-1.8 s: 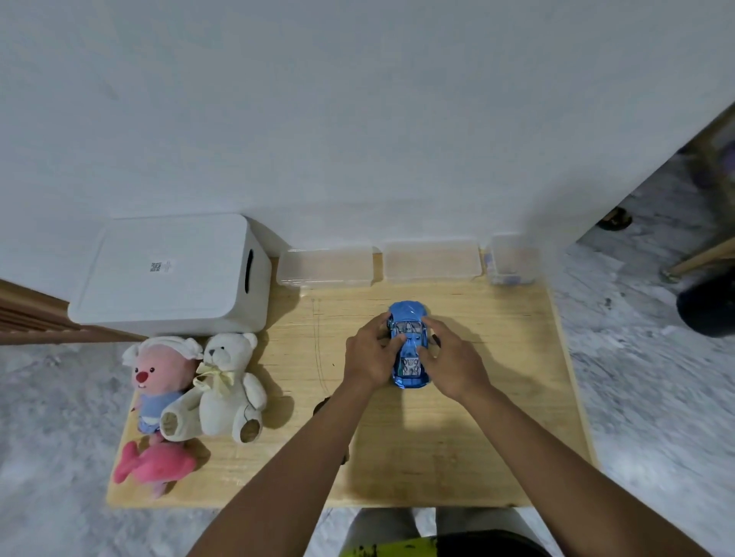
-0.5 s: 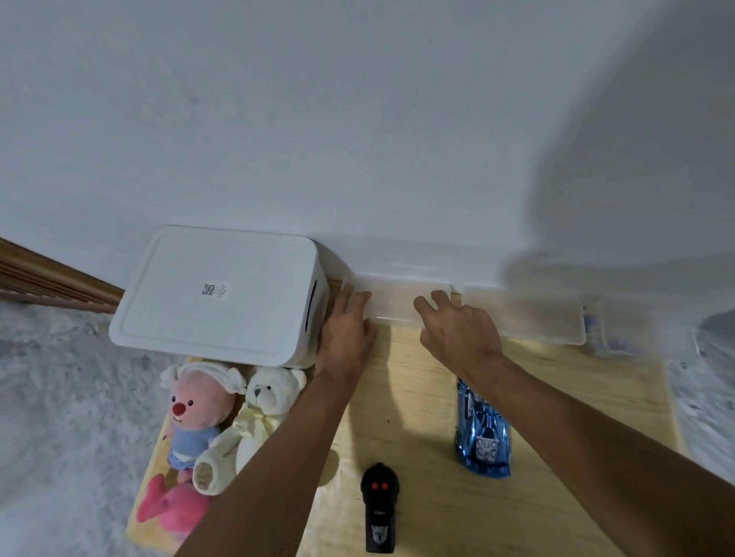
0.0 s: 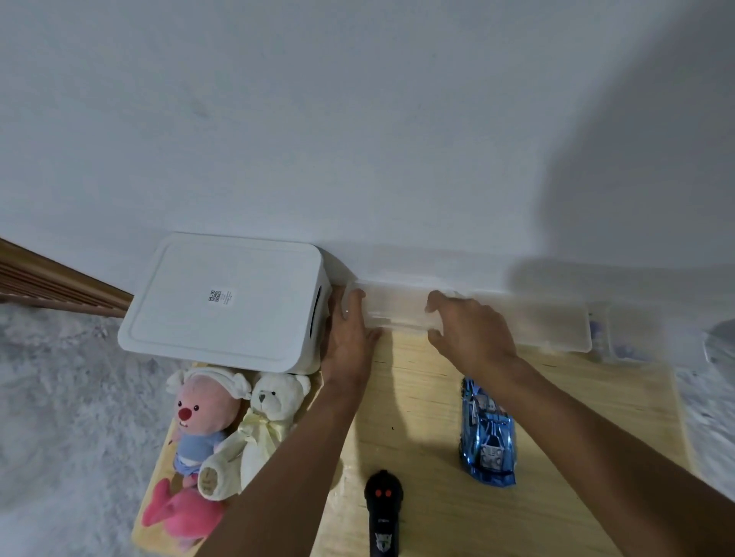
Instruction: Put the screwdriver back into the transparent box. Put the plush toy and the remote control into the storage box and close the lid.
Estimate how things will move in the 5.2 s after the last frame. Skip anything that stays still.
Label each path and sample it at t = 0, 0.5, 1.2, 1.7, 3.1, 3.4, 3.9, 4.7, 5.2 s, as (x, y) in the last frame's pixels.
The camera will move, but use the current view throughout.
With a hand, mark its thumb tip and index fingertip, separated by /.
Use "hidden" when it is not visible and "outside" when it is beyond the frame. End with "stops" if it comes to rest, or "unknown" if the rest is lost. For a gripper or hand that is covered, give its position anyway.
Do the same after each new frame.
small screwdriver: hidden hidden (415, 313) (405, 327) hidden hidden hidden hidden hidden
transparent lidded box: (396, 307) (404, 304) (403, 304) (403, 308) (397, 322) stops
white storage box lid: (223, 297) (223, 297) (223, 297) (223, 297) (223, 297) (223, 297) (230, 298) (297, 283) (634, 497)
left hand: (376, 328)/(363, 293) (385, 321)/(353, 265) (383, 326)/(352, 267) (389, 333)/(348, 275) (317, 289)/(301, 258) (181, 300)/(154, 265) (182, 337)/(163, 284) (236, 334)/(228, 275) outside/(591, 479)
right hand: (437, 322)/(432, 305) (430, 297)/(443, 275) (413, 316)/(417, 307) (443, 322)/(450, 290) (401, 334)/(394, 290) (256, 332)/(282, 274) (247, 339)/(293, 288) (317, 357)/(339, 295) outside

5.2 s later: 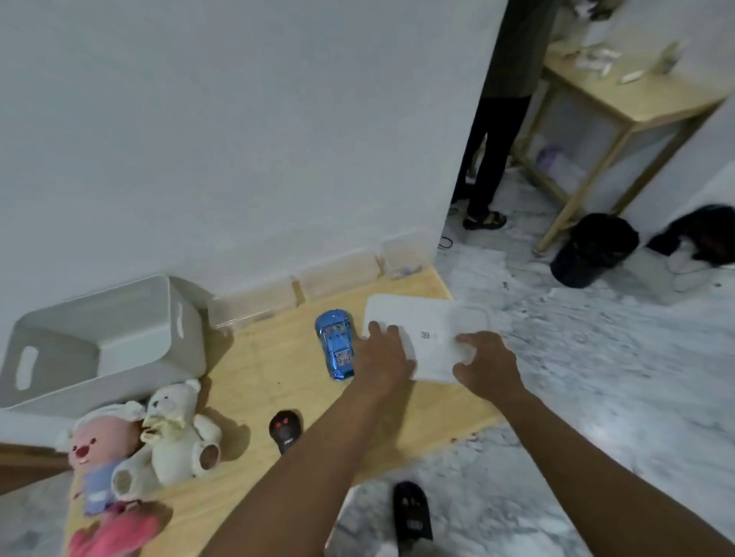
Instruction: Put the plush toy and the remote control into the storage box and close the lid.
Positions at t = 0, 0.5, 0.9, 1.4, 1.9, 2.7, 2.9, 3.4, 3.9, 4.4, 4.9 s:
white storage box lid: (430, 336) (446, 370) (445, 356) stops
pink plush in blue outfit: (101, 457) (101, 457) (101, 457) (113, 446) (72, 423) (95, 354) stops
white teddy bear: (170, 440) (170, 440) (170, 440) (175, 429) (148, 406) (134, 334) (142, 327) stops
pink fish plush: (117, 532) (117, 532) (117, 532) (117, 532) (117, 532) (117, 532) (117, 532) (132, 532) (61, 417) (49, 350) (104, 373)
black remote control: (286, 432) (286, 432) (286, 432) (286, 432) (286, 432) (286, 432) (286, 432) (287, 436) (192, 353) (124, 352) (148, 354)
left hand: (412, 359)/(391, 330) (418, 384)/(407, 360) (172, 378)/(167, 373) (125, 465)/(106, 428) (50, 439)/(27, 416) (42, 353)/(23, 330) (41, 361)/(38, 351) outside/(142, 520) (76, 434)/(73, 400) (58, 354)/(41, 337) (78, 344)/(72, 332)
right hand: (456, 375)/(458, 347) (476, 393)/(478, 373) (253, 377)/(261, 346) (144, 463)/(206, 411) (117, 454)/(151, 401) (106, 340)/(114, 324) (129, 337)/(132, 324) (281, 454)/(295, 417) (187, 372)/(192, 328) (125, 355)/(131, 341) (140, 314)/(133, 317)

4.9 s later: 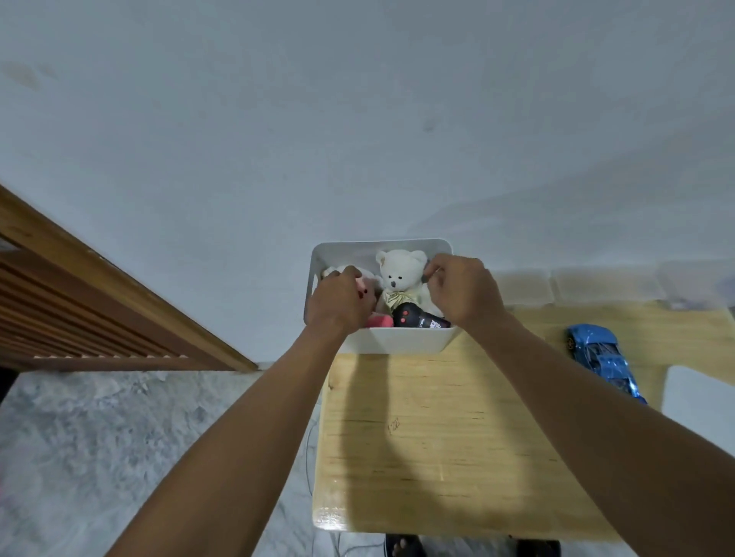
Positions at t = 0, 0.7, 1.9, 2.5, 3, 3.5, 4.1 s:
white storage box lid: (703, 404) (703, 404) (661, 344) (395, 282) (386, 281) stops
left hand: (370, 287)/(358, 273) (729, 372)/(709, 355) (685, 371)/(651, 318) (379, 311)/(354, 274) (353, 294)/(335, 276) (341, 289)/(327, 274) (340, 286)/(323, 259)
right hand: (441, 277)/(429, 277) outside outside (429, 316)/(448, 271) (403, 311)/(418, 275) (400, 313)/(416, 282) (404, 311)/(421, 262)

